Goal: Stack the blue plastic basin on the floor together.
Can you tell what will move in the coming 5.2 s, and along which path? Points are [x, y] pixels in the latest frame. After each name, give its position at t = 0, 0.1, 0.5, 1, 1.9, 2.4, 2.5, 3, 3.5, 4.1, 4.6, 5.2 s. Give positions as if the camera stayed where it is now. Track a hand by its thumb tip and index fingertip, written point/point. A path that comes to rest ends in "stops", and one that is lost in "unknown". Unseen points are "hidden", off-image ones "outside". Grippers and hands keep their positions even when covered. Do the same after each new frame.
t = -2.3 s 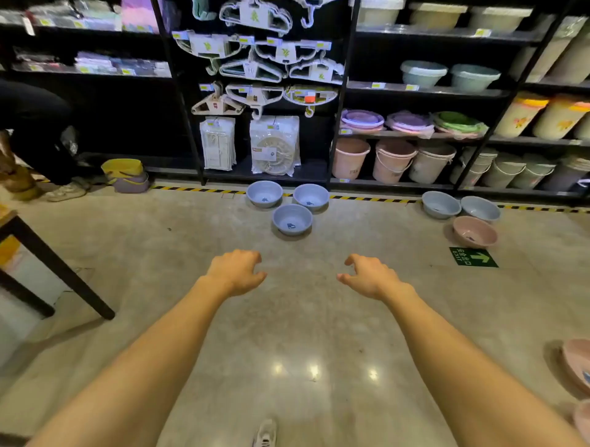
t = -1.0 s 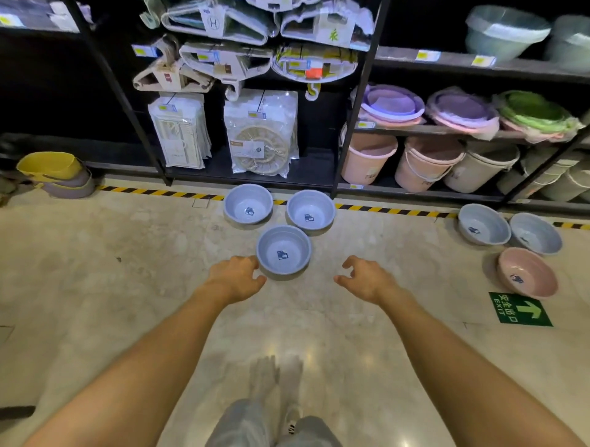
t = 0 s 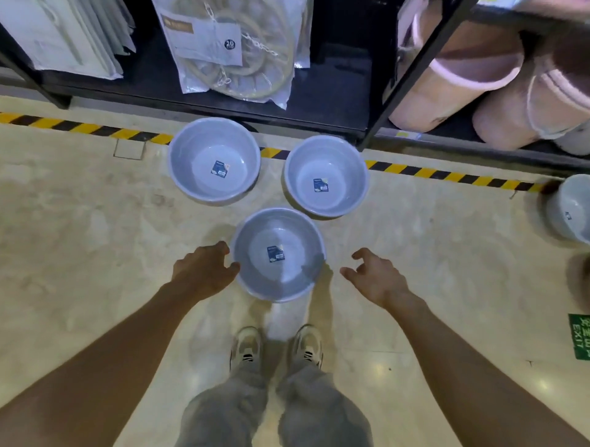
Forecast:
blue plastic basin: [277, 254] [277, 254] [278, 257] [277, 258] [325, 176] [333, 175] [331, 176] [326, 180] [326, 182] [314, 163] [226, 146] [217, 166]
left hand: [241, 259]/[228, 249] [243, 256]/[229, 248] [243, 251]/[226, 251] [235, 250]/[225, 252] [277, 155]/[269, 152] [295, 158]/[289, 156] [294, 158]/[287, 159] [291, 163]/[283, 163] [295, 173]/[286, 171] [273, 161]/[268, 159] [183, 161]/[179, 163] [177, 179]/[171, 181]
right hand: [341, 266]/[353, 256] [334, 262]/[346, 253] [318, 250]/[330, 247] [315, 249]/[322, 251] [373, 176]/[376, 181] [377, 176]/[380, 176] [373, 177]/[376, 178] [365, 180]/[371, 179] [358, 188]/[367, 187] [350, 173]/[354, 167] [269, 142]/[272, 134] [255, 159]/[259, 153]

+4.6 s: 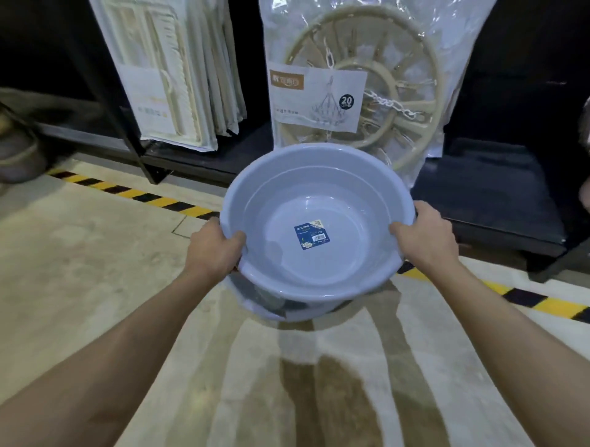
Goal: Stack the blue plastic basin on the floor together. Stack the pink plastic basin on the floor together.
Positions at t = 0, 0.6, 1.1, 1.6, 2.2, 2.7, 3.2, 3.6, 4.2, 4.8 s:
blue plastic basin: [317, 222] [292, 259] [294, 268] [377, 271] [444, 373] [446, 378] outside outside hidden hidden
left hand: [241, 236]/[234, 238] [227, 267]/[219, 270] [232, 280]/[231, 279] [307, 271]/[305, 272] [363, 352]/[350, 357] [363, 346]/[339, 319] outside/[534, 160] unknown
right hand: [395, 227]/[399, 217] [356, 259]/[363, 251] [355, 272]/[363, 262] [464, 291]/[470, 276] [549, 415]/[556, 392] [561, 410]/outside outside unknown

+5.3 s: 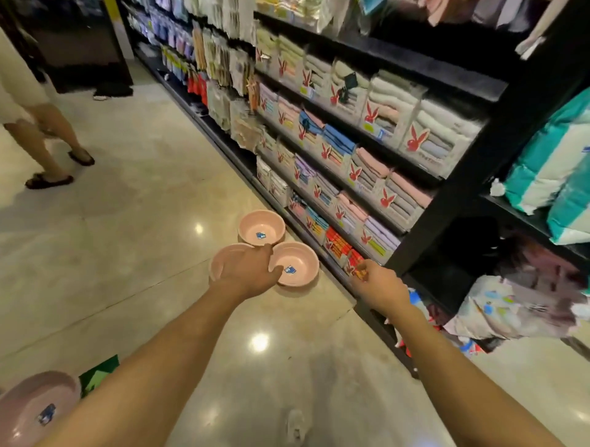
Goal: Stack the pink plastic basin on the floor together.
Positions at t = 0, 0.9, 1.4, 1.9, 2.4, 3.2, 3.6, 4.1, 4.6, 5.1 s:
pink plastic basin: [294, 264] [294, 264] [294, 264] [294, 264] [293, 269] [288, 249] [259, 246] [237, 259] [237, 269] [238, 270]
left hand: [281, 266]/[269, 257] [286, 193]/[281, 192] [281, 221]/[273, 223] [276, 253]/[271, 255] [272, 255]/[268, 253] [261, 239]/[258, 240] [230, 243]/[227, 245] [209, 261]/[205, 264] [210, 273]/[206, 275] [213, 273]/[210, 276]
right hand: [344, 277]/[355, 271] [330, 192]/[336, 195] [316, 223]/[323, 225] [314, 262]/[321, 263] [314, 267]/[318, 267] [309, 242]/[311, 239] [279, 232]/[280, 229] [255, 240]/[255, 238] [253, 250]/[256, 247] [254, 252]/[256, 248]

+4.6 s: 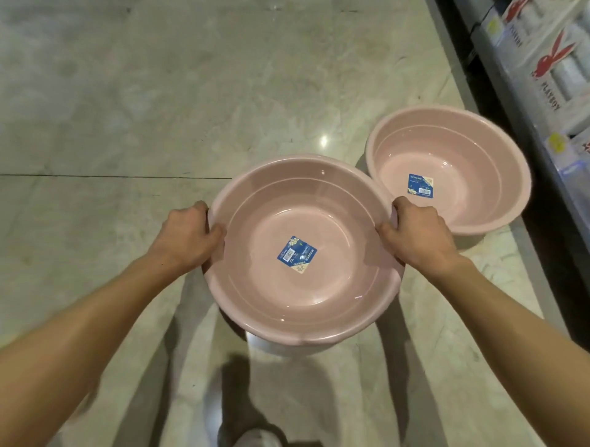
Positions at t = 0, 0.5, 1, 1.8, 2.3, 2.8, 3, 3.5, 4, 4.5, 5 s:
pink plastic basin: [303, 250] [309, 249] [306, 250] [298, 249] [356, 143] [543, 37] [544, 62] [460, 154] [439, 170] [440, 170] [497, 22]
left hand: [220, 222]/[206, 224] [232, 226]/[221, 229] [235, 240]/[203, 221] [228, 266]/[231, 262] [268, 163]/[265, 159] [408, 49]/[406, 54] [428, 53]/[429, 54] [387, 142]/[384, 149] [377, 159]/[374, 167] [379, 162]/[376, 155] [387, 30]/[380, 27]
right hand: [384, 222]/[397, 217] [381, 226]/[391, 218] [381, 232]/[404, 223] [375, 265]/[387, 254] [451, 172]/[458, 162] outside outside [525, 198]/[540, 201] [495, 210]/[515, 208] [493, 209]/[504, 194] outside

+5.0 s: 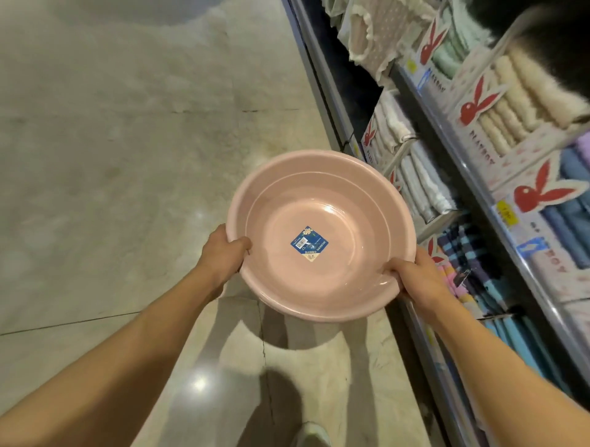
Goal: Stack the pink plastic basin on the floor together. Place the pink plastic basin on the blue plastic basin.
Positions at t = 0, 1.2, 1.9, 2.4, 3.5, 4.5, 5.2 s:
pink plastic basin: [321, 235] hidden hidden hidden hidden outside outside

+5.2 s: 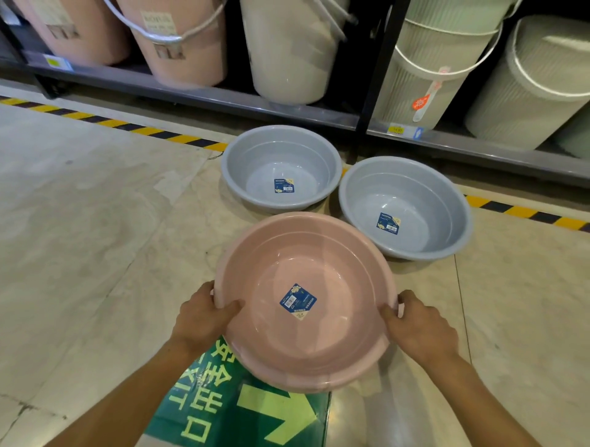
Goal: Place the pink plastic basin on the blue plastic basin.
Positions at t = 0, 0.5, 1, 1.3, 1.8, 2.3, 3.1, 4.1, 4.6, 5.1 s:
gray-blue plastic basin: [405, 207] [405, 207] [405, 207] [405, 207] [404, 202] [416, 186] [349, 171] [307, 307] stops
left hand: [242, 302]/[224, 286] [283, 231]/[259, 216] [353, 203]/[336, 205] [358, 205]/[336, 213] [355, 210]/[334, 207] [366, 191]/[350, 187] [272, 175]/[259, 158] [230, 294]/[223, 270] [231, 295]/[218, 273] [236, 296]/[221, 274]
right hand: [382, 300]/[397, 308] [414, 270]/[424, 274] [464, 245]/[476, 257] [458, 233]/[471, 246] [439, 246]/[453, 247] [457, 231]/[471, 226] [421, 197]/[428, 177] [382, 308]/[386, 292] [379, 308]/[384, 293] [376, 310]/[387, 288]

